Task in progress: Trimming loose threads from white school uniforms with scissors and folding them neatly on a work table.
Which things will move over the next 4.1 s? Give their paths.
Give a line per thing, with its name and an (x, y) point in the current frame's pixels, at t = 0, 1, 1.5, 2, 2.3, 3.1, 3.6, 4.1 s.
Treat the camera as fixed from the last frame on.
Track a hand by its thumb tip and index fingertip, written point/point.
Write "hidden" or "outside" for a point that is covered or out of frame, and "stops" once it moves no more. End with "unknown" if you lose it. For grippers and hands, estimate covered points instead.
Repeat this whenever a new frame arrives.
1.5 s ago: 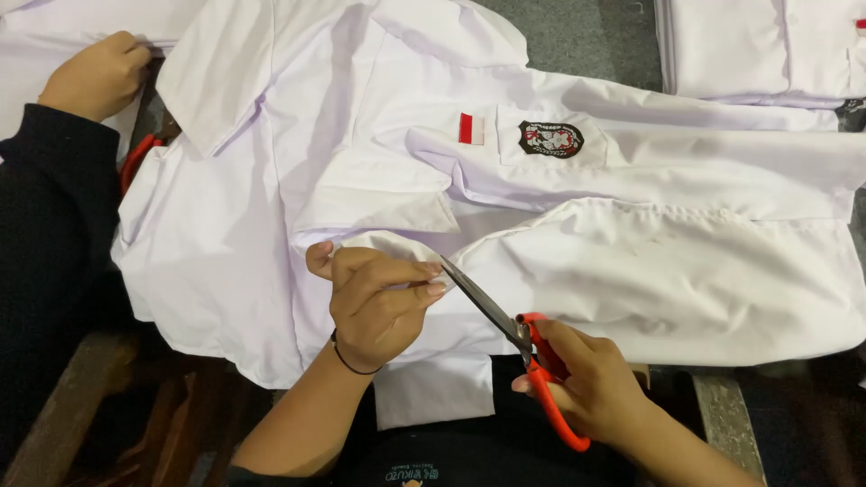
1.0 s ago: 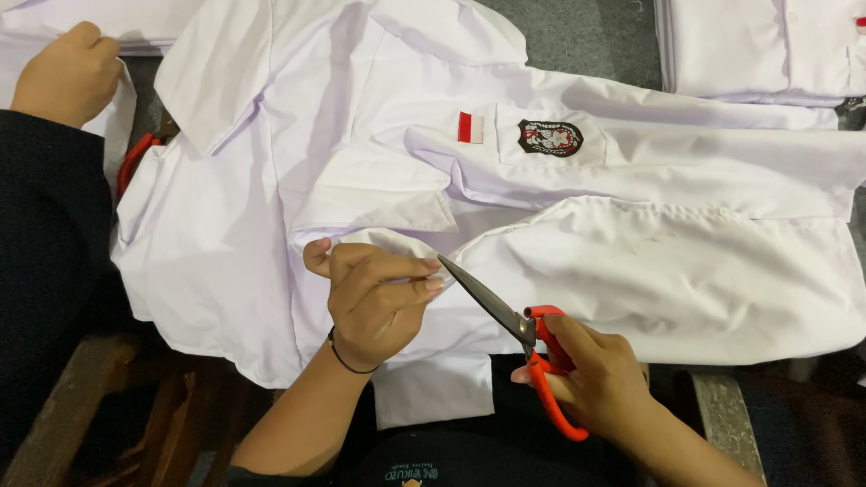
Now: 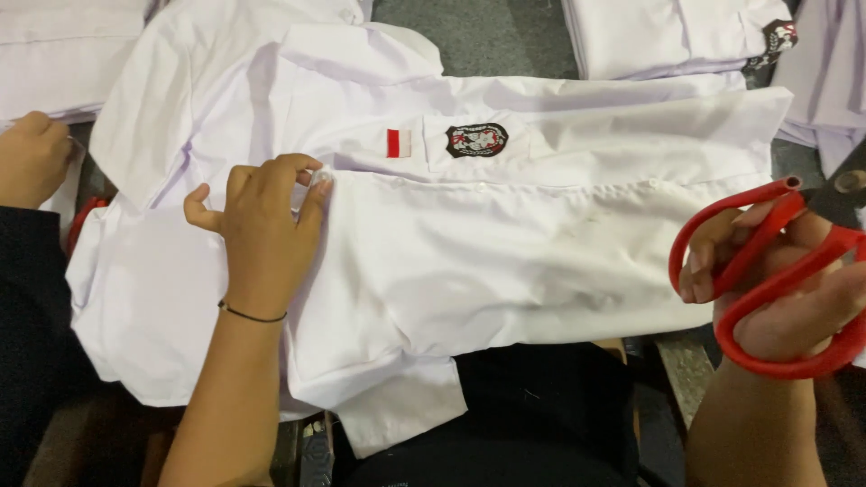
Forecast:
red-handled scissors: hidden hidden outside (731, 188) (741, 189) outside outside outside
white school shirt with badge and flag patch: (487, 196) (499, 204) (507, 206) (514, 210) (512, 208) (500, 201) (496, 202) (490, 198)
left hand: (317, 184)/(315, 176) (548, 198)/(556, 195) (570, 193)/(569, 197) (591, 208)/(589, 205) (561, 201)/(559, 190) (508, 213)/(511, 193) (505, 211)/(509, 191) (497, 209)/(496, 192)
right hand: outside/(730, 230) outside/(860, 242) (705, 186)/(682, 201) (608, 218)/(634, 209) (618, 223)/(646, 205) (784, 126)/(840, 119) outside (494, 21)/(516, 13)

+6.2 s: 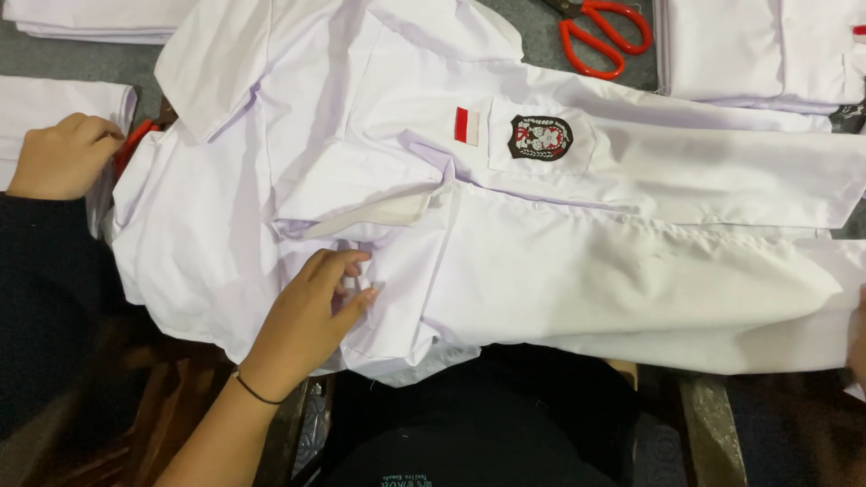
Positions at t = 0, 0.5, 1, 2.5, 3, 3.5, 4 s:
white school shirt with badge and flag patch: (541, 212) (541, 214) (553, 217) (563, 212) (560, 208) (556, 206) (553, 210)
left hand: (369, 294)/(368, 261) (343, 268)/(340, 264) (364, 305)/(367, 304) (520, 276)/(506, 208) (443, 294)/(467, 283) (420, 216)/(428, 203) (446, 189)/(453, 179)

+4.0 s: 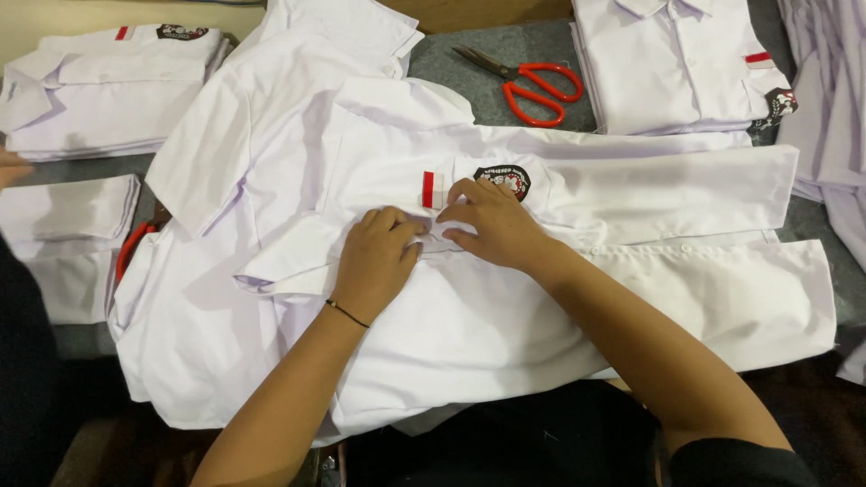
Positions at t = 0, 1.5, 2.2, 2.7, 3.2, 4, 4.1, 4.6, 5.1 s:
left hand: (415, 247)/(420, 236) (412, 253)/(419, 255) (374, 226)/(377, 201) (349, 193)/(324, 158) (375, 111)/(350, 69) (458, 163)/(471, 147) (499, 199)/(508, 188) (501, 203)/(507, 201) (453, 49)/(465, 51)
right hand: (448, 235)/(444, 222) (478, 184)/(478, 171) (482, 190)/(481, 176) (485, 192)/(482, 177) (506, 173)/(503, 163) (517, 165)/(514, 161) (522, 158)/(518, 159) (518, 159)/(519, 158) (528, 151)/(524, 157)

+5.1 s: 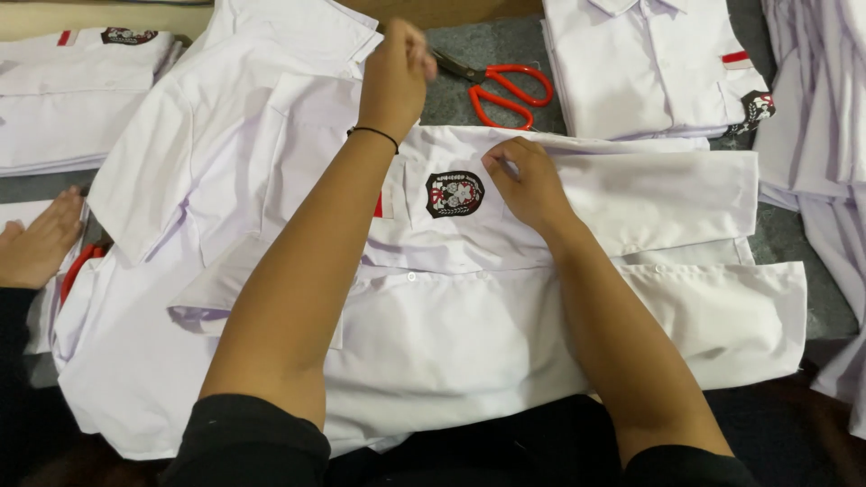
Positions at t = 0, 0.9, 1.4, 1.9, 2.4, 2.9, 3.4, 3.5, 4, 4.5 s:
left hand: (405, 52)/(417, 55) (487, 185)/(460, 131) (481, 197)/(485, 158) (489, 183)/(481, 145) (495, 193)/(484, 150) (493, 193)/(482, 149) unknown
right hand: (490, 160)/(487, 166) (546, 135)/(546, 136) (513, 54)/(506, 53) (533, 147)/(528, 132) (528, 165)/(525, 155) (544, 101)/(547, 101) (549, 125)/(545, 116) (540, 155)/(543, 137) (555, 104)/(560, 109) (530, 150)/(535, 135)

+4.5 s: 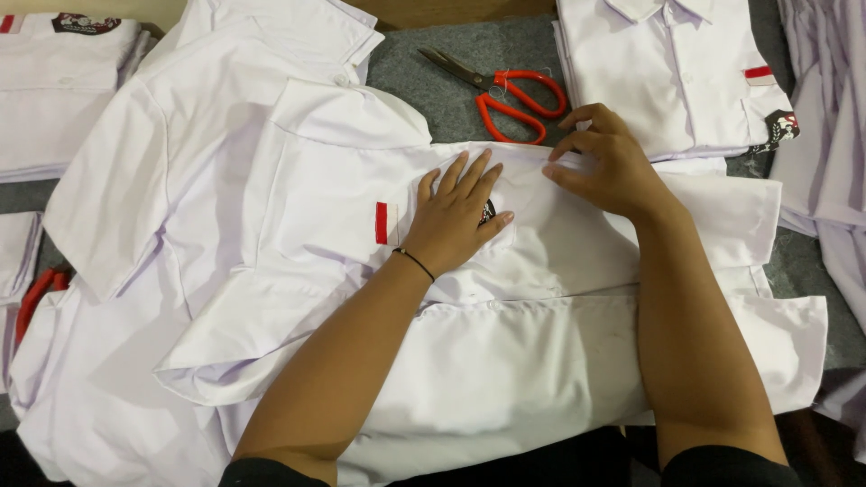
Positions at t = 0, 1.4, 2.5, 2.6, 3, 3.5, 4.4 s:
left hand: (509, 216)/(498, 170) (507, 217)/(497, 171) (507, 215)/(497, 170) (507, 215)/(497, 170) (508, 215)/(497, 170) (510, 216)/(499, 169) (510, 221)/(513, 182)
right hand: (550, 172)/(556, 155) (560, 131)/(544, 108) (524, 192)/(527, 182) (524, 187)/(530, 178) (588, 129)/(603, 67) (621, 113)/(620, 114) (731, 182)/(735, 175)

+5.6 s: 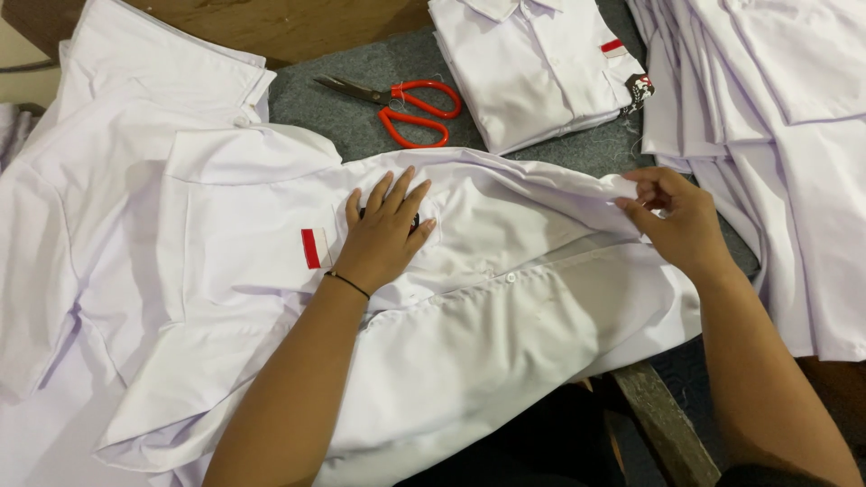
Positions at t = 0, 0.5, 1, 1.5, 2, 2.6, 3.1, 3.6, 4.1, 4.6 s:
white school shirt with badge and flag patch: (419, 300) (424, 299) (422, 298) (426, 294) (428, 296) (427, 312) (425, 312) (432, 311) (433, 316) (426, 324)
left hand: (430, 220)/(427, 185) (430, 224)/(426, 186) (436, 231)/(440, 193) (468, 294)/(467, 281) (448, 280)/(448, 290) (474, 257)/(460, 209) (432, 228)/(418, 190) (432, 230)/(413, 190) (326, 354)/(314, 300) (276, 435)/(267, 393)
right hand: (621, 204)/(625, 181) (635, 92)/(630, 87) (647, 108)/(651, 99) (658, 196)/(702, 214) (659, 213)/(708, 227) (502, 240)/(494, 189) (536, 200)/(540, 156) (569, 215)/(581, 178) (554, 272)/(551, 229) (519, 283)/(514, 256)

